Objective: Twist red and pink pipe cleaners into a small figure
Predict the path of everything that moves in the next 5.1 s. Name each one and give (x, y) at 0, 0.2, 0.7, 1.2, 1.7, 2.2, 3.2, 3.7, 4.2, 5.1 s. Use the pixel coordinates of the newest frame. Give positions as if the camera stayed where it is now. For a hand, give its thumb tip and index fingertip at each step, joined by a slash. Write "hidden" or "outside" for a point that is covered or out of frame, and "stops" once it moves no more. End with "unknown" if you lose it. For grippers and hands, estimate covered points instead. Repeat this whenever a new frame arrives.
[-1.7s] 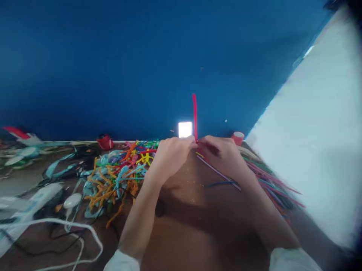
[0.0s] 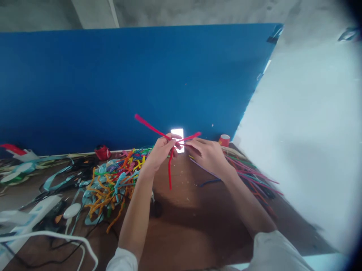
red twisted pipe cleaners: (174, 142) (175, 145) (177, 144) (173, 144) (175, 142) (182, 145) (184, 141) (182, 145) (183, 146) (188, 143)
left hand: (178, 140)/(182, 139) (180, 142)/(184, 141) (178, 145)/(180, 151) (175, 139)/(178, 138) (179, 140)/(181, 138) (186, 143)/(184, 144) (188, 146)/(192, 146) (185, 150)/(188, 154) (185, 149)/(184, 157) (187, 148)/(187, 158)
right hand: (189, 148)/(185, 147) (191, 147)/(186, 147) (189, 150)/(186, 153) (199, 153)/(193, 154) (184, 153)/(178, 138) (186, 149)/(184, 151) (189, 142)/(186, 140) (189, 143)/(182, 141) (185, 147)/(181, 144) (194, 136)/(194, 142)

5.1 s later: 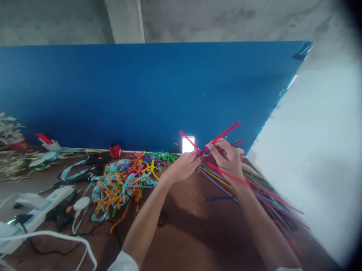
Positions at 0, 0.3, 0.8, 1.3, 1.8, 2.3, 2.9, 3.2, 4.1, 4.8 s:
red twisted pipe cleaners: (203, 152) (199, 150) (198, 149) (200, 151) (195, 147) (197, 149) (201, 148) (199, 149) (193, 150) (192, 149)
left hand: (201, 157)/(200, 167) (197, 151)/(196, 162) (202, 149)/(204, 153) (199, 154)/(200, 161) (197, 149)/(200, 151) (198, 146)/(204, 149) (205, 149)/(214, 159) (207, 158)/(208, 154) (198, 157)/(200, 157) (192, 155)/(196, 157)
right hand: (210, 146)/(209, 152) (206, 150)/(202, 150) (204, 151)/(200, 148) (203, 149)/(200, 152) (200, 152)/(196, 148) (198, 154)/(196, 151) (203, 151)/(202, 155) (201, 159)/(198, 157) (196, 162)/(187, 155) (197, 161)/(190, 150)

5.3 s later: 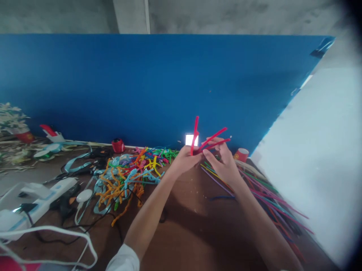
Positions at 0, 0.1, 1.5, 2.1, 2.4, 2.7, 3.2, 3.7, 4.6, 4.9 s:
red twisted pipe cleaners: (199, 148) (203, 151) (208, 153) (215, 150) (215, 150) (215, 151) (207, 156) (207, 156) (207, 154) (210, 152)
left hand: (206, 153)/(201, 162) (210, 160)/(205, 166) unknown
right hand: (205, 151)/(207, 142) (206, 150)/(204, 146) (200, 156)/(190, 155) (212, 148)/(202, 149) (212, 147)/(204, 149) (215, 144)/(208, 148) (214, 145)/(213, 149) (209, 147)/(213, 151) (201, 159)/(202, 159) (206, 154)/(208, 156)

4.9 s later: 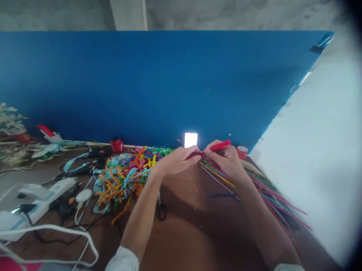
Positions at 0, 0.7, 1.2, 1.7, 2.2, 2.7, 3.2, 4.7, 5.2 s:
red twisted pipe cleaners: (209, 150) (208, 149) (208, 149) (206, 150) (202, 155) (191, 157) (198, 143) (186, 141) (187, 142)
left hand: (201, 158)/(200, 160) (196, 156)/(195, 158) (188, 154)/(191, 156) (195, 155)/(193, 159) (195, 158)/(195, 163) (192, 154)/(188, 156) (201, 141)/(205, 147) (189, 137)/(191, 142) (190, 139)/(192, 146)
right hand: (205, 152)/(206, 154) (206, 148)/(208, 151) (207, 147)/(209, 150) (205, 149)/(207, 151) (198, 158)/(200, 160) (197, 162)/(197, 170) (197, 152)/(196, 160) (220, 170)/(221, 169) (218, 165)/(219, 163)

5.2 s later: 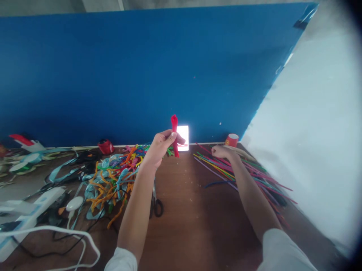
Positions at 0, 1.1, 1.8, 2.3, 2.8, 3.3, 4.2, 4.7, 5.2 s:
red twisted pipe cleaners: (175, 136) (182, 133) (171, 131) (176, 130) (171, 129) (190, 154) (180, 140) (179, 131) (176, 131)
pink pipe cleaner: (210, 152) (187, 139) (188, 140) (183, 141) (194, 136) (192, 152) (199, 135) (186, 142) (185, 143)
left hand: (177, 132)/(181, 139) (184, 134)/(183, 141) (168, 126)/(171, 140) (175, 128)/(176, 141) (168, 126)/(171, 141) (192, 155)/(187, 163) (177, 142)/(175, 151) (179, 134)/(182, 138) (181, 132)/(178, 142)
right hand: (211, 155)/(212, 153) (192, 144)/(189, 146) (195, 144)/(194, 146) (190, 147)/(188, 148) (200, 140)/(199, 142) (193, 147)/(191, 152) (208, 136)/(206, 138) (194, 146)/(191, 147) (193, 147)/(190, 148)

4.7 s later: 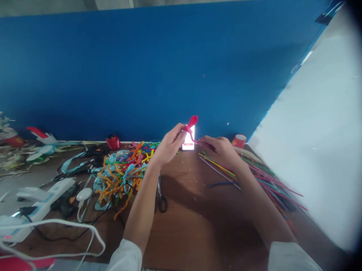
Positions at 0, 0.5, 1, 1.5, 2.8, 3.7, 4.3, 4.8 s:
red twisted pipe cleaners: (187, 129) (185, 128) (195, 145) (191, 133) (194, 140) (194, 137) (200, 140) (199, 142)
pink pipe cleaner: (193, 141) (192, 141) (204, 138) (193, 144) (199, 145) (198, 144) (205, 142) (205, 135)
left hand: (187, 132)/(190, 136) (189, 130)/(185, 140) (194, 138)/(184, 153) (190, 134)/(186, 144) (196, 142)/(191, 152) (194, 137)/(191, 148) (201, 141)/(190, 152) (202, 146)/(199, 150)
right hand: (202, 145)/(198, 146) (200, 146)/(197, 147) (210, 138)/(207, 141) (203, 153)/(200, 157) (205, 147)/(203, 151) (204, 149)/(202, 152) (206, 142)/(206, 145) (212, 138)/(206, 139)

